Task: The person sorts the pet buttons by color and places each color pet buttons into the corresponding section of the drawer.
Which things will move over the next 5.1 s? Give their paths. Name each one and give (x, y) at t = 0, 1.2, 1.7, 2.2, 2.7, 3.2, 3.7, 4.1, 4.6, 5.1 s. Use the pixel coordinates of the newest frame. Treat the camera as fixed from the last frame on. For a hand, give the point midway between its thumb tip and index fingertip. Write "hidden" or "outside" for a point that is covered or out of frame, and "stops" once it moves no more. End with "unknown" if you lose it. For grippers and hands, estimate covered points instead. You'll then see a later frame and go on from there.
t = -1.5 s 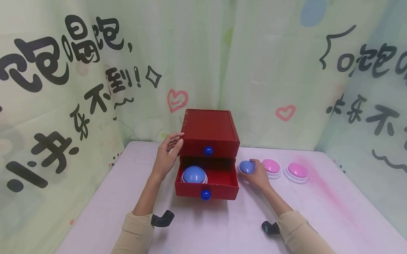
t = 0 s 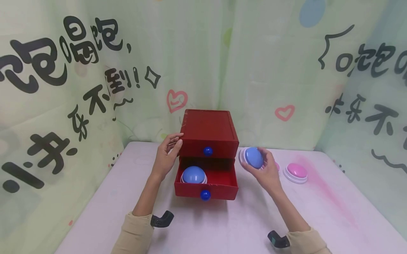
blue pet button: (252, 158) (239, 162) (226, 167) (219, 175) stops
right hand: (256, 155) (243, 159) (228, 166) (228, 166) (228, 169) (224, 184) (219, 199) (216, 202) (213, 199) (211, 193)

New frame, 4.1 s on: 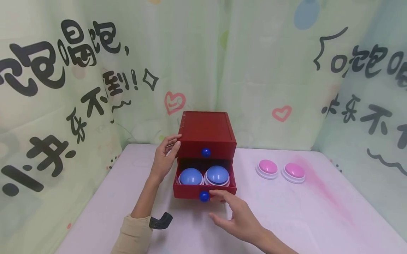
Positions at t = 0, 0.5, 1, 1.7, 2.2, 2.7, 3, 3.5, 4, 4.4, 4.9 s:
red drawer with blue knob: (204, 184) (204, 184) (204, 181) (205, 169) stops
red drawer with blue knob: hidden hidden hidden (203, 180) (203, 180) (203, 180) (203, 180) (203, 180) (204, 179) (204, 180) (204, 189)
right hand: (214, 203) (211, 200) (210, 193) (211, 174) (210, 170) (209, 172) (212, 175) (210, 182) (208, 182) (209, 183) (208, 199)

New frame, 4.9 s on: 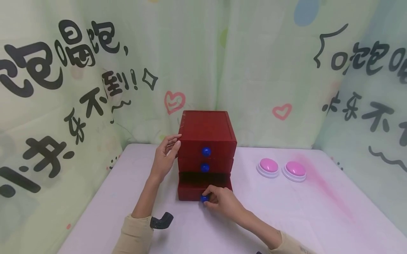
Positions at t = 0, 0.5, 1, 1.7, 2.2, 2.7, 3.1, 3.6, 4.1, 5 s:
right hand: (209, 199) (209, 212) (209, 203) (240, 168) (260, 161) (268, 151) (274, 146) (274, 149) (274, 154) (269, 160)

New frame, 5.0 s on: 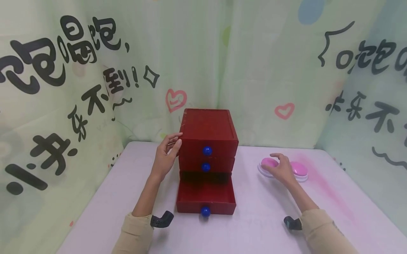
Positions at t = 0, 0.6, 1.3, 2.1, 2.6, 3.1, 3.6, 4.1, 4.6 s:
pink pet button: (269, 167) (268, 166) (268, 166) (272, 165) (274, 160) (273, 159) (268, 164) (257, 169) (240, 175)
right hand: (271, 159) (269, 161) (269, 163) (273, 161) (276, 157) (273, 158) (268, 163) (255, 167) (242, 176)

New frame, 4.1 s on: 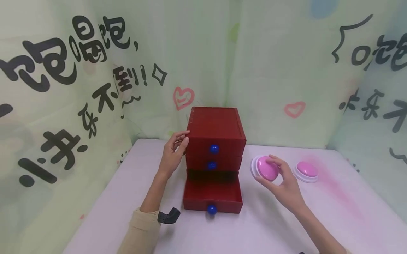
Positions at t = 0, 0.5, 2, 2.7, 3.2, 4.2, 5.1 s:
pink pet button: (265, 169) (247, 175) (213, 184) (205, 185) (201, 191) stops
right hand: (263, 167) (249, 176) (214, 185) (207, 183) (206, 184) (217, 183) (240, 171)

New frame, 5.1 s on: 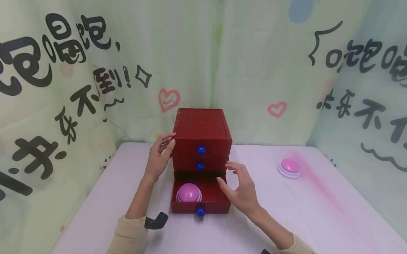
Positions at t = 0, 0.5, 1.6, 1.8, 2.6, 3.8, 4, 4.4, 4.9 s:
right hand: (227, 171) (236, 166) (247, 171) (252, 172) (263, 171) (287, 164) (288, 165) (291, 164) (291, 162)

